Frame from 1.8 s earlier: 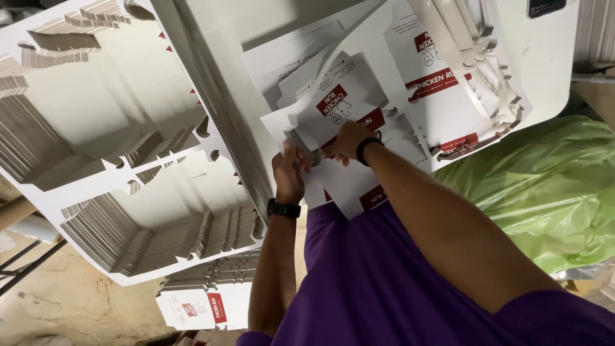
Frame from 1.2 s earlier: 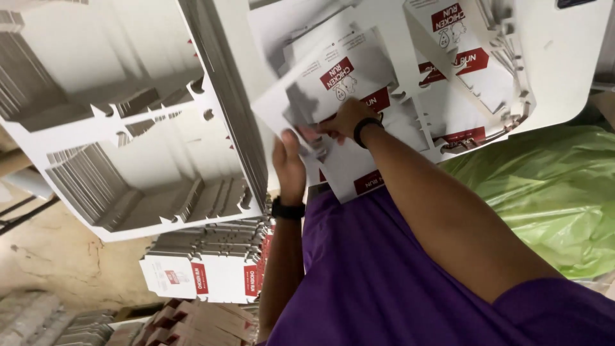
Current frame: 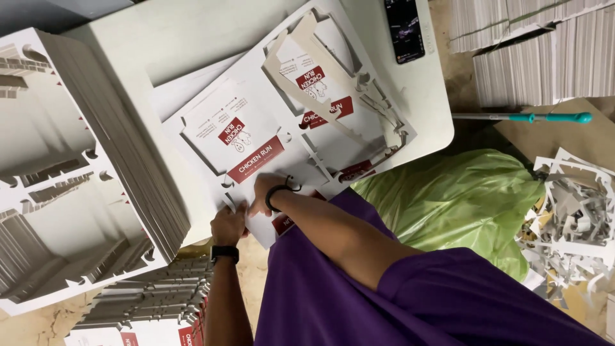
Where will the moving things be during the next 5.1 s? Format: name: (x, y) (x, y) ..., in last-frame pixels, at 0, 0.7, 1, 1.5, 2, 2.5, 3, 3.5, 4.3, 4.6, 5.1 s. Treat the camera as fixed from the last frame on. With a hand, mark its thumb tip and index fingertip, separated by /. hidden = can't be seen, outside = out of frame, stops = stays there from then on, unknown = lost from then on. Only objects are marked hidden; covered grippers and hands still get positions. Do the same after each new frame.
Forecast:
bunch of white die-cut cardboard offcut frames: (296, 130) (296, 126) (292, 129) (294, 122) (284, 133) (287, 129) stops
left hand: (247, 201)/(243, 210) (259, 215)/(249, 215) (254, 219)/(250, 224) (271, 218)/(278, 224) (279, 211)/(290, 213) (283, 214)/(291, 217) (283, 214)/(295, 219) (261, 219)/(269, 223) (267, 228)/(269, 234) (264, 224)/(272, 231) (253, 225)/(254, 241)
right hand: (247, 216)/(262, 213) (251, 209)/(257, 212) (243, 213)/(255, 210) (250, 202)/(262, 199) (293, 213)/(301, 205) (284, 214)/(290, 209) (280, 216)/(287, 209) (262, 221)/(279, 215) (250, 228)/(266, 228) (245, 227)/(261, 222) (233, 225)/(264, 230)

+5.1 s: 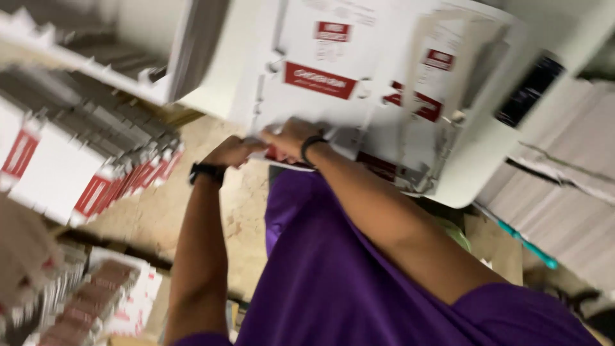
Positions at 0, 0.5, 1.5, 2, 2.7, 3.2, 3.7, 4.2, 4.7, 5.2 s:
bunch of white die-cut cardboard offcut frames: (375, 91) (371, 92) (370, 93) (378, 84) (375, 90) (375, 92) (371, 92) (352, 86) (363, 90) (368, 91)
left hand: (264, 147)/(249, 161) (274, 154)/(255, 157) (269, 146)/(254, 158) (292, 156)/(282, 171) (278, 160)/(268, 164) (302, 153)/(281, 150) (317, 155)/(360, 108) (324, 165)/(357, 108) (325, 165)/(360, 106) (319, 165)/(354, 106)
right hand: (258, 134)/(278, 161) (267, 144)/(288, 160) (284, 158)/(293, 149) (279, 149)/(290, 146) (331, 160)/(331, 171) (352, 170)/(331, 170) (337, 162)/(317, 171) (294, 161)/(291, 158) (325, 166)/(314, 165) (326, 171)/(316, 178)

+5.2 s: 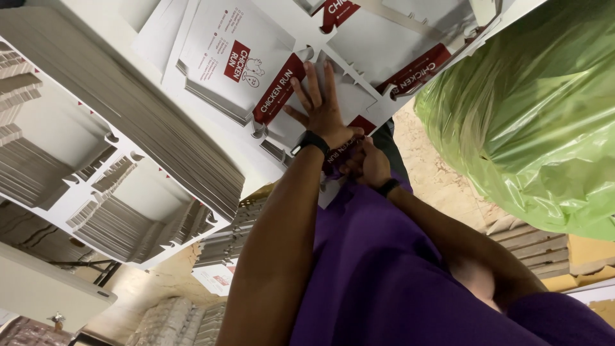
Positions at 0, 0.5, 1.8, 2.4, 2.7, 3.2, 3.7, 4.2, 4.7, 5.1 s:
left hand: (363, 133)/(325, 66) (365, 129)/(325, 64) (367, 134)/(326, 76) (365, 132)/(326, 75) (361, 134)/(330, 79) (271, 137)/(225, 107) (262, 136)/(245, 118) (256, 144)/(242, 120) (261, 141)/(241, 122) (248, 140)/(237, 121)
right hand: (369, 137)/(363, 156) (364, 138)/(354, 149) (374, 111)/(371, 129) (369, 116)/(374, 136) (375, 126)/(392, 144) (374, 111)/(387, 153) (380, 109)/(382, 142) (379, 110)/(384, 140) (435, 88)/(439, 99) outside

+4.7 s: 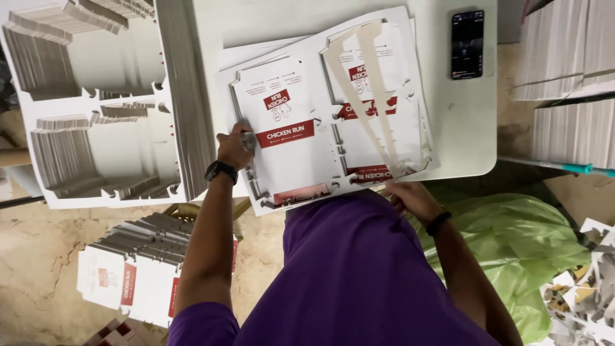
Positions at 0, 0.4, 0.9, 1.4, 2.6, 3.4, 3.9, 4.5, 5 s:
bunch of white die-cut cardboard offcut frames: (327, 118) (325, 119) (327, 113) (319, 110) (311, 130) (312, 134) (312, 136) (308, 134) (280, 111)
left hand: (255, 154)/(250, 132) (244, 149)/(245, 133) (237, 125)/(248, 100) (228, 126)/(272, 72) (220, 159)/(224, 136) (221, 160)/(225, 139) (215, 163)/(223, 143) (188, 160)/(202, 124) (128, 155)/(120, 168)
right hand: (386, 183)/(386, 195) (415, 115)/(418, 90) (418, 104)/(408, 85) (368, 120)/(367, 97) (405, 133)/(393, 111) (401, 126)/(398, 104) (405, 128)/(394, 105) (428, 109)/(412, 84) (434, 70)/(412, 45)

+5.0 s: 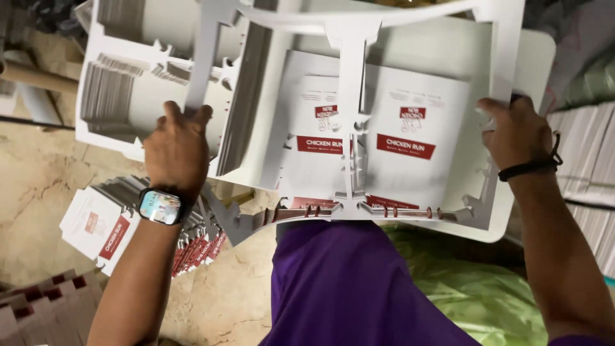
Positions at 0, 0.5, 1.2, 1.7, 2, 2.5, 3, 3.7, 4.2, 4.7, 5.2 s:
bunch of white die-cut cardboard offcut frames: (351, 120) (235, 70) (158, 43) (171, 52) (180, 54) (168, 49) (170, 56) (178, 59) (173, 55) (168, 52) (168, 54)
left hand: (205, 112)/(189, 121) (75, 167)/(89, 129) (96, 163)/(91, 137) (136, 153)/(126, 132) (160, 149)/(145, 135) (168, 141)/(110, 122) (103, 62)/(113, 17) (117, 59)/(120, 33) (112, 54)/(119, 32) (104, 52)/(117, 31) (106, 55)/(116, 33)
right hand: (492, 132)/(479, 105) outside outside outside outside outside (325, 146)/(329, 131) (299, 153)/(310, 143) (204, 77)/(202, 55) (195, 60)/(201, 50) (200, 67)/(202, 56)

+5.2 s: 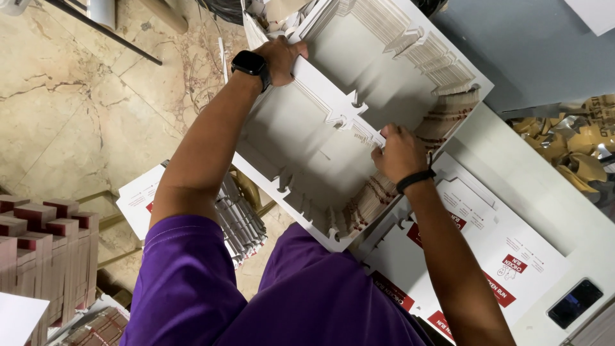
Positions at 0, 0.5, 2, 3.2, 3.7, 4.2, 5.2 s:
bunch of white die-cut cardboard offcut frames: (346, 111) (348, 111) (344, 112) (342, 112) (352, 115) (361, 126) (363, 127)
left hand: (284, 78)/(304, 58) (276, 75)/(307, 59) (275, 73)/(306, 59) (276, 78)/(308, 50) (328, 129)/(327, 127) (372, 223)/(368, 215) (371, 222)/(368, 216)
right hand: (377, 149)/(384, 138) (380, 152)/(386, 135) (368, 152)/(378, 129) (400, 252)/(408, 242) (391, 246)/(397, 238) (366, 227)/(373, 214) (364, 226)/(369, 216)

